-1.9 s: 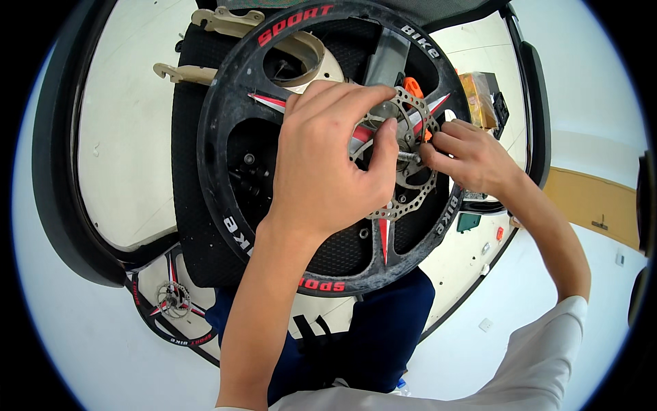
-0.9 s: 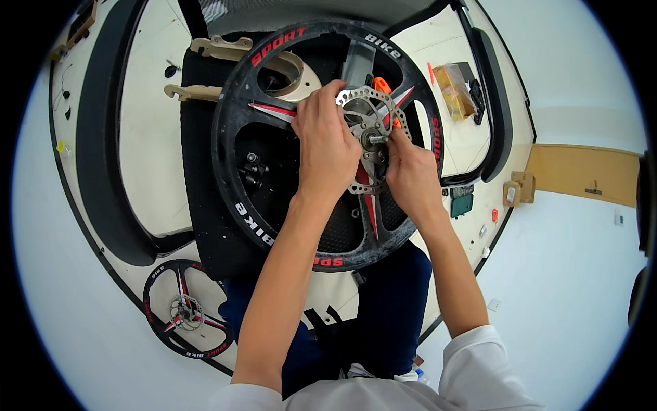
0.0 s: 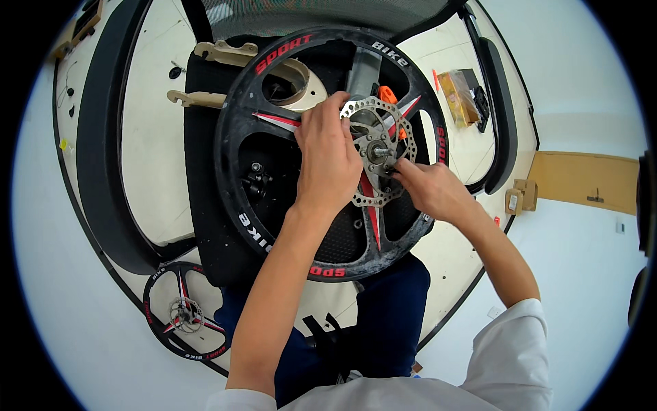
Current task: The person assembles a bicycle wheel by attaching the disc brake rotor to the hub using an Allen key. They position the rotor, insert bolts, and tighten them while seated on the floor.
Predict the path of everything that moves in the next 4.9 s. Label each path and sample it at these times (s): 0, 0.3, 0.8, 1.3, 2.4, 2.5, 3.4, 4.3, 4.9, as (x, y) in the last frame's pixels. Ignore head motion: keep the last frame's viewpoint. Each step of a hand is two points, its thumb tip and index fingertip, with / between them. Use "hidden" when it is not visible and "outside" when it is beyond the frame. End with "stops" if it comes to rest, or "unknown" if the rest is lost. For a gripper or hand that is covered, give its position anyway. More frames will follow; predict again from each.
small black Allen key: (392, 171) (395, 168) (393, 156) (391, 165) (389, 126) (387, 125) (388, 127) (375, 124) (367, 127)
left hand: (347, 120)/(344, 96) (349, 123)/(346, 99) (348, 122)/(348, 98) (348, 125)/(351, 100) (347, 129)/(351, 106) (347, 130)/(351, 107) (347, 130)/(351, 108) (349, 136)/(351, 112) (353, 135)/(354, 110)
right hand: (398, 179)/(405, 172) (405, 175)/(405, 167) (405, 163)/(402, 159) (405, 175)/(403, 169) (404, 136)/(401, 131) (405, 134)/(402, 129) (402, 146)/(395, 136) (396, 133)/(397, 125) (391, 128)/(386, 124)

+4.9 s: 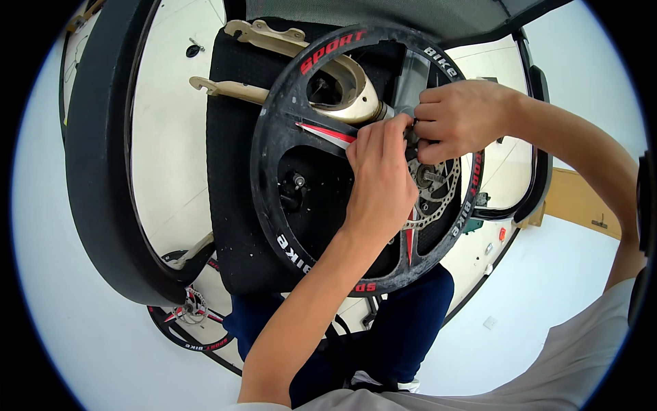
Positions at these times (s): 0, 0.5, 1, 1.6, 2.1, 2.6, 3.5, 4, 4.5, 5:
black three-spoke bicycle wheel with brake rotor: (376, 158) (374, 159) (388, 158) (382, 159) (381, 160) (382, 157) (384, 160) (382, 161) (385, 159) (389, 161)
small black Allen key: (413, 139) (422, 139) (455, 130) (423, 188) (423, 186) (428, 185) (424, 183) (421, 193) (428, 186) (436, 205)
left hand: (402, 147)/(407, 121) (400, 142)/(405, 119) (401, 140)/(402, 114) (402, 139)/(401, 114) (403, 139)/(404, 114) (404, 139)/(405, 114) (401, 135)/(404, 115) (400, 138)/(403, 116) (394, 135)/(393, 115) (402, 122)/(388, 111)
right hand: (437, 143)/(434, 139) (435, 153)/(430, 146) (464, 124)/(464, 117) (424, 195)/(434, 197) (421, 194)/(432, 197) (425, 188)/(432, 195) (424, 185)/(417, 188) (414, 203)/(418, 202) (428, 195)/(430, 190) (430, 202)/(428, 205)

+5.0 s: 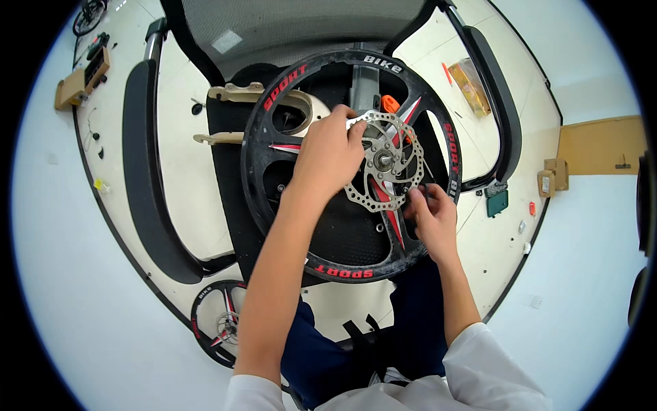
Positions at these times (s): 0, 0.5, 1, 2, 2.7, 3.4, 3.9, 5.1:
black three-spoke bicycle wheel with brake rotor: (357, 160) (354, 154) (354, 164) (343, 163) stops
small black Allen key: (420, 189) (416, 128) (403, 117) (394, 173) (390, 171) (394, 179) hidden (403, 163)
left hand: (356, 126)/(346, 120) (322, 142)/(313, 145) (348, 189)/(339, 189) (346, 150)/(338, 151) (344, 146)/(338, 144) (341, 150)/(340, 147) (338, 148)/(339, 150) (336, 149)/(335, 151)
right hand: (411, 187)/(413, 192) (406, 131)/(400, 137) (403, 127)/(405, 124) (398, 184)/(406, 179) (399, 185)/(402, 175) (394, 175)/(407, 181) (450, 147)/(450, 177) (411, 164)/(411, 184)

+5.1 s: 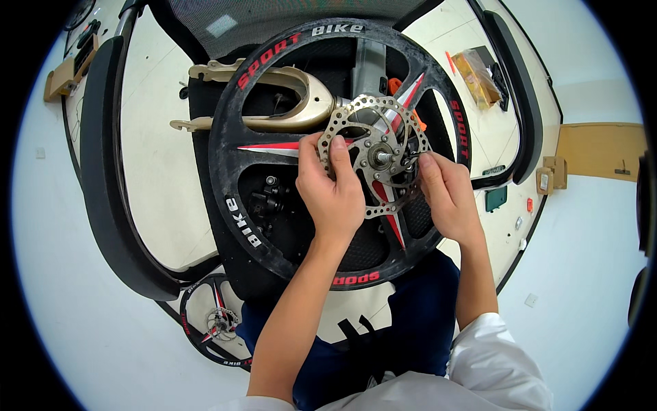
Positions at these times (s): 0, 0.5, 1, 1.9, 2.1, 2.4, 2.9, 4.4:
black three-spoke bicycle wheel with brake rotor: (349, 152) (339, 153) (341, 160) (337, 160) stops
small black Allen key: (414, 156) (424, 175) (395, 181) (392, 169) (386, 173) (385, 173) (385, 173) (395, 180)
left hand: (338, 137)/(336, 139) (327, 164)/(327, 160) (330, 166)/(338, 170) (332, 165)/(339, 171) (331, 166)/(337, 171) (329, 167)/(341, 169) (326, 165)/(341, 168) (344, 149)/(337, 159)
right hand: (424, 158)/(421, 180) (428, 175)/(426, 200) (399, 186)/(407, 198) (399, 182)/(413, 173) (398, 181)/(411, 169) (387, 186)/(406, 176) (385, 188)/(404, 178) (391, 186)/(387, 200)

